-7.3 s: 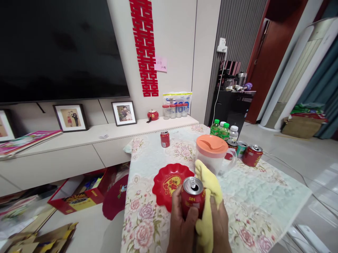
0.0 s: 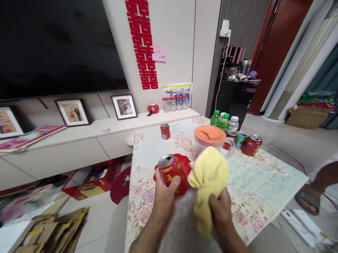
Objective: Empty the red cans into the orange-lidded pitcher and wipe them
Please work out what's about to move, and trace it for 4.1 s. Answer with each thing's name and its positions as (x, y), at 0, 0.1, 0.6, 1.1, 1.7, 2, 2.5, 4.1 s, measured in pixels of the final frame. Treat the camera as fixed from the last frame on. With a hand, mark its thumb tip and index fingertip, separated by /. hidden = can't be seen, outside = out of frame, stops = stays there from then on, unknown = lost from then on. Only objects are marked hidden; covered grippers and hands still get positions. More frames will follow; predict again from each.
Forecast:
red drink can: (173, 174) (181, 177) (190, 186) (190, 191) (195, 195) (188, 184) (195, 197) (198, 201)
yellow cloth: (208, 181) (202, 180) (206, 183) (206, 183) (210, 182) (207, 182) (208, 181) (212, 189)
left hand: (179, 175)/(169, 164) (184, 180)/(176, 166) (189, 189)/(182, 171) (197, 201)/(184, 176) (192, 197)/(190, 176) (188, 190)/(183, 172) (194, 196)/(191, 175) (204, 213)/(192, 185)
right hand: (201, 193)/(201, 178) (196, 198)/(199, 178) (205, 189)/(200, 173) (208, 188)/(201, 174) (213, 182)/(206, 176) (202, 195)/(205, 176) (210, 183)/(205, 169) (210, 177)/(206, 172)

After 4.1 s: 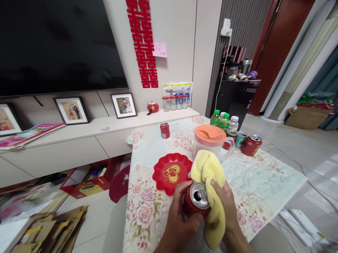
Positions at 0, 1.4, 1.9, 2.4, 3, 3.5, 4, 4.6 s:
red drink can: (197, 201) (190, 199) (177, 181) (174, 180) (178, 181) (196, 204) (174, 177) (174, 177)
yellow cloth: (211, 188) hidden (197, 208) (198, 216) (203, 188) hidden hidden (193, 209)
left hand: (203, 213)/(191, 185) (206, 212)/(185, 178) (191, 185)/(170, 169) (189, 184)/(166, 167) (187, 182)/(170, 167) (209, 213)/(186, 185) (185, 181)/(163, 166) (189, 180)/(169, 166)

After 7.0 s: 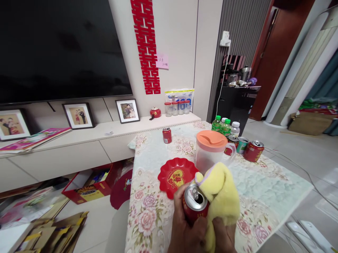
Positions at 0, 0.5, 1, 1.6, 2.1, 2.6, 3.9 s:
red drink can: (195, 204) (201, 219) (177, 185) (168, 189) (155, 181) (179, 183) (252, 163)
yellow cloth: (221, 198) (200, 187) (194, 202) (188, 218) (163, 242) (161, 212) (161, 212)
left hand: (206, 213)/(190, 187) (214, 240)/(192, 196) (180, 188)/(166, 172) (165, 184)/(159, 172) (150, 172)/(144, 163) (179, 182)/(170, 168) (205, 220)/(208, 196)
right hand: (209, 210)/(206, 200) (210, 179)/(198, 178) unknown

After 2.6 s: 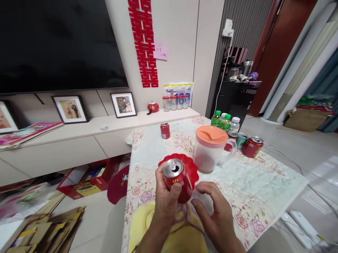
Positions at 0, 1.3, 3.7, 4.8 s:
red drink can: (177, 181) (252, 159) (241, 146) (241, 146)
left hand: (178, 180)/(169, 164) (204, 216)/(207, 192) (206, 219)/(210, 197) (166, 127)/(164, 125)
right hand: (196, 199)/(195, 194) (240, 160)/(267, 150) (242, 159)/(246, 156) (238, 159)/(239, 167)

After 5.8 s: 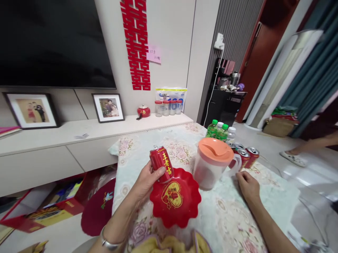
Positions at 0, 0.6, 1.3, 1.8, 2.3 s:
red drink can: (161, 164) (165, 173) (169, 177) (172, 177) (174, 179)
clear pitcher with orange lid: (212, 164) (213, 163) (215, 163) (218, 171) (215, 171)
left hand: (166, 166)/(163, 160) (173, 181)/(168, 167) (176, 186)/(170, 172) (177, 190)/(172, 173) (179, 191)/(173, 173)
right hand: (234, 168)/(237, 176) (239, 163)/(233, 162) (237, 150)/(247, 164) (235, 147)/(251, 160) (223, 147)/(235, 154)

